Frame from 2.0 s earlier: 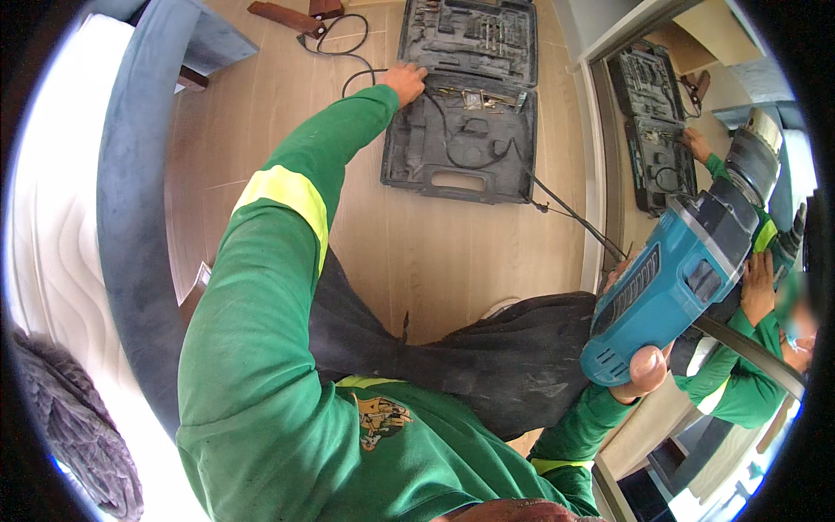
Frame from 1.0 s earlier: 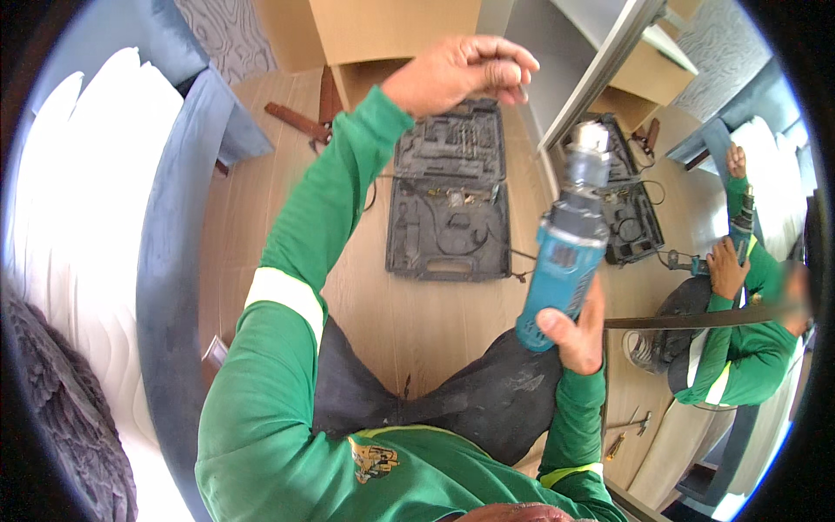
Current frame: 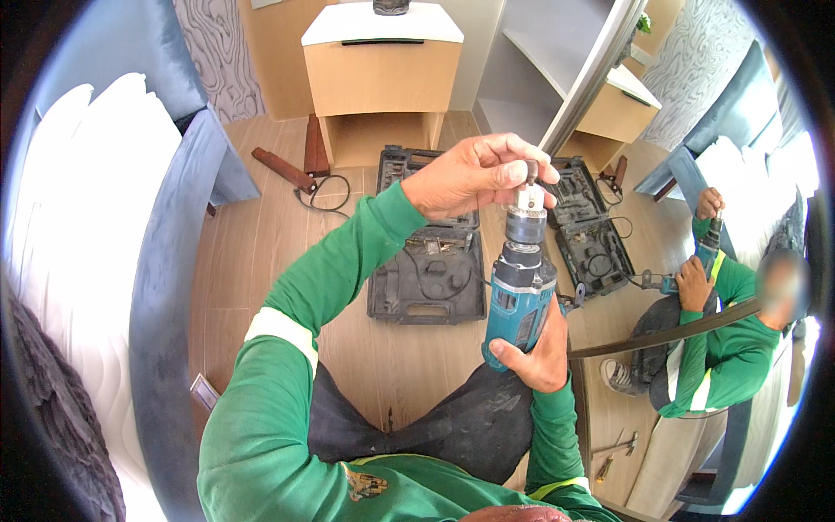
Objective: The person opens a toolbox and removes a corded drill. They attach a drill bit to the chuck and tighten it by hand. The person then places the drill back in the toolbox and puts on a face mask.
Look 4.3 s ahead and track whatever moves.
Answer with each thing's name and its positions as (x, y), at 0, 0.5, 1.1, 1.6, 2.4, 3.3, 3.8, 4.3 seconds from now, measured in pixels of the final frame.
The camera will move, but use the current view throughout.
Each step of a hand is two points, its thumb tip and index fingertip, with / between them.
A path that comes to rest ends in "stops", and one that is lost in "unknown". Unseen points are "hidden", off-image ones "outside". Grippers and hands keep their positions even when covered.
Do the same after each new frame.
teal corded drill: (521, 287) (563, 299) (594, 321) (531, 287) (517, 286) (518, 294) stops
metal socket bit: (531, 170) (609, 168) (645, 185) (545, 169) (527, 171) (531, 177) (524, 181) (527, 190)
brass-coloured screw: hidden hidden hidden (513, 108) (525, 127) stops
left hand: (516, 165)/(548, 160) (454, 223)/(456, 220) (431, 244)/(437, 240) (501, 112)/(518, 119) (517, 130)/(537, 131) (521, 140)/(537, 162) (516, 145)/(535, 163) (523, 157)/(523, 163)
right hand: (493, 343)/(522, 284) (527, 361)/(559, 300) (546, 385)/(584, 329) (501, 347)/(522, 284) (492, 347)/(513, 287) (494, 354)/(513, 286) (498, 364)/(508, 291) (481, 343)/(529, 293)

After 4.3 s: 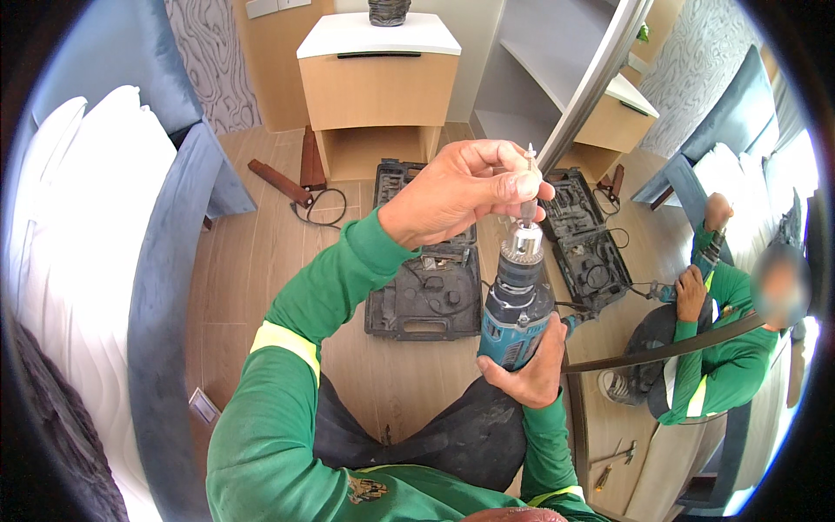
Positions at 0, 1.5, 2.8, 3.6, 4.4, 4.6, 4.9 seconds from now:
teal corded drill: (517, 313) (499, 310) (501, 327) (463, 379) stops
metal socket bit: (528, 209) (493, 282) hidden (404, 293) (409, 303) (401, 305) hidden
brass-coloured screw: (531, 159) (454, 233) (398, 277) stops
left hand: (526, 183)/(526, 188) (432, 264)/(443, 235) (438, 248)/(459, 257) (414, 294)/(410, 285) (404, 309)/(402, 301) (402, 311)/(399, 303) (380, 302)/(383, 296)
right hand: (483, 362)/(530, 312) (477, 336)/(519, 298) (489, 356)/(507, 323) (467, 408)/(486, 380) (461, 408)/(479, 379) (463, 407)/(479, 376) (465, 406)/(480, 371)

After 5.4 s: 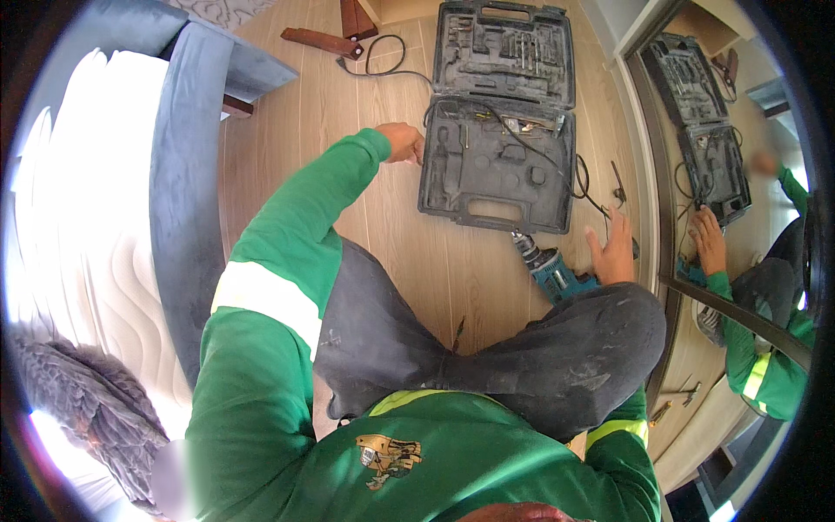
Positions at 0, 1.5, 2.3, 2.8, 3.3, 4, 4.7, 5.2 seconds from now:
black plastic tool case: (500, 108) (500, 108) (512, 113) (502, 114) (500, 117) (499, 129) (488, 127) (488, 127)
left hand: (416, 159)/(418, 156) (469, 38)/(462, 32) (456, 45)/(459, 35) (460, 90)/(451, 80) (444, 32)/(443, 27) (435, 58)/(438, 51) (446, 73)/(445, 86) (424, 67)/(423, 85)
right hand: (592, 230)/(613, 209) (585, 188)/(609, 172) (588, 185)/(610, 171) (585, 184)/(606, 167) (585, 182)/(604, 166) (596, 178)/(605, 169) (462, 74)/(458, 55) (419, 83)/(422, 75)

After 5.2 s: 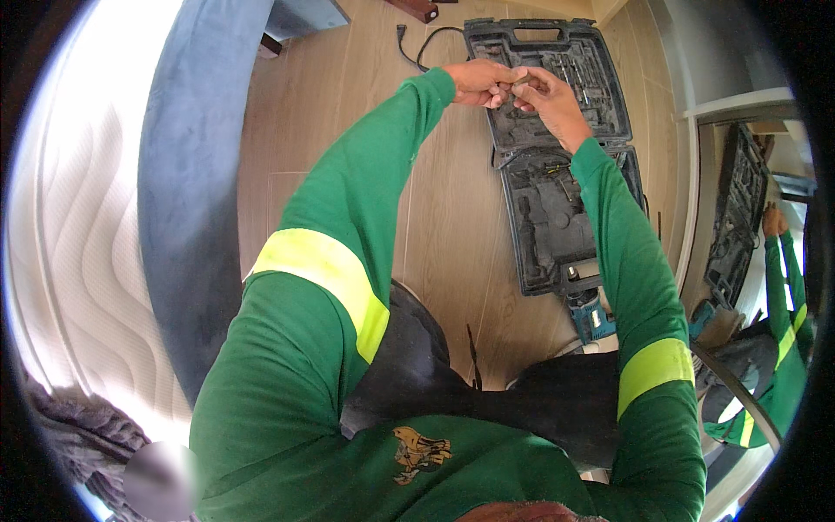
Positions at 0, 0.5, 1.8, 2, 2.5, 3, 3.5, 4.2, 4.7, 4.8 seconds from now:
black plastic tool case: (561, 150) (559, 151) (562, 160) (564, 161) (565, 160) (565, 160) (565, 162) (562, 163) (559, 171) (560, 164)
left hand: (526, 70)/(515, 89) (501, 100)/(472, 90) (504, 107)/(477, 91) (503, 104)/(480, 91) (503, 104)/(480, 92) (506, 105)/(488, 96) (507, 106)/(488, 99) (505, 106)/(477, 90) stops
right hand: (516, 86)/(515, 76) (518, 73)/(521, 70) (510, 72)/(504, 60) (509, 69)/(504, 62) (516, 69)/(507, 64) (523, 66)/(513, 56) (516, 63)/(511, 60) (517, 65)/(510, 57) (511, 61)/(515, 61) (500, 64)/(504, 64)

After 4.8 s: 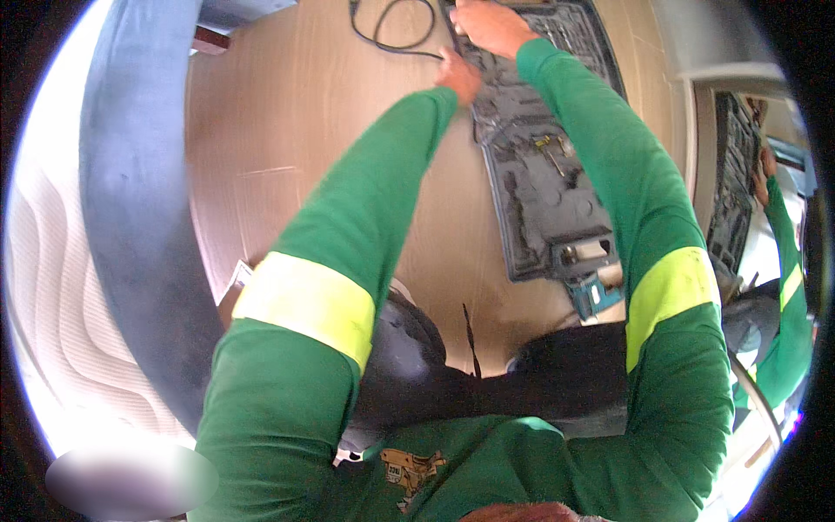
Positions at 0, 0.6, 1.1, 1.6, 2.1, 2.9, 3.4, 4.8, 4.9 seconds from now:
teal corded drill: (588, 292) (588, 292) (588, 292) (588, 292) (588, 292) (588, 292) (588, 292) (721, 304) (722, 307)
black plastic tool case: (538, 128) (572, 150) stops
metal socket bit: hidden (512, 31) hidden hidden hidden (599, 75) hidden (759, 183) (763, 193)
left hand: (468, 66)/(439, 55) (530, 49)/(534, 21) unknown
right hand: (463, 27)/(467, 27) (551, 165)/(560, 160) unknown

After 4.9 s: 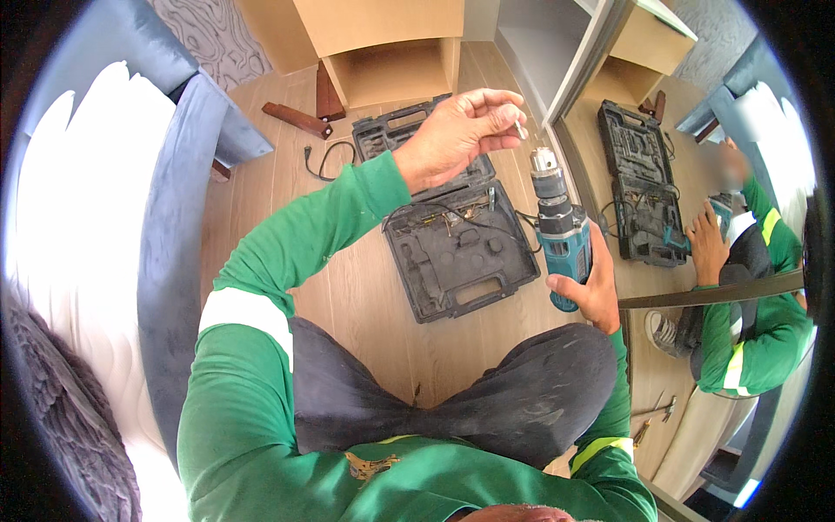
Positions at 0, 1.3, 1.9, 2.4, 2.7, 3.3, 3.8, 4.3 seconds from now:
teal corded drill: (561, 235) (539, 180) (395, 184) (389, 202) (388, 216) (465, 189) (475, 194) (429, 188)
metal socket bit: (519, 129) (495, 83) hidden hidden hidden (438, 90) (448, 84) (379, 97)
left hand: (511, 110)/(522, 107) (471, 80)/(526, 94) (354, 97)/(374, 103) (343, 103)/(365, 110) (360, 102)/(415, 110) (482, 108)/(474, 107) (465, 111)/(482, 101) (412, 91)/(423, 98)
right hand: (552, 281)/(572, 216) (538, 233)/(559, 177) (459, 257)/(471, 159) (460, 277)/(459, 179) (473, 142)/(491, 89) (477, 284)/(532, 152) (495, 257)/(527, 167) (484, 307)/(508, 184)

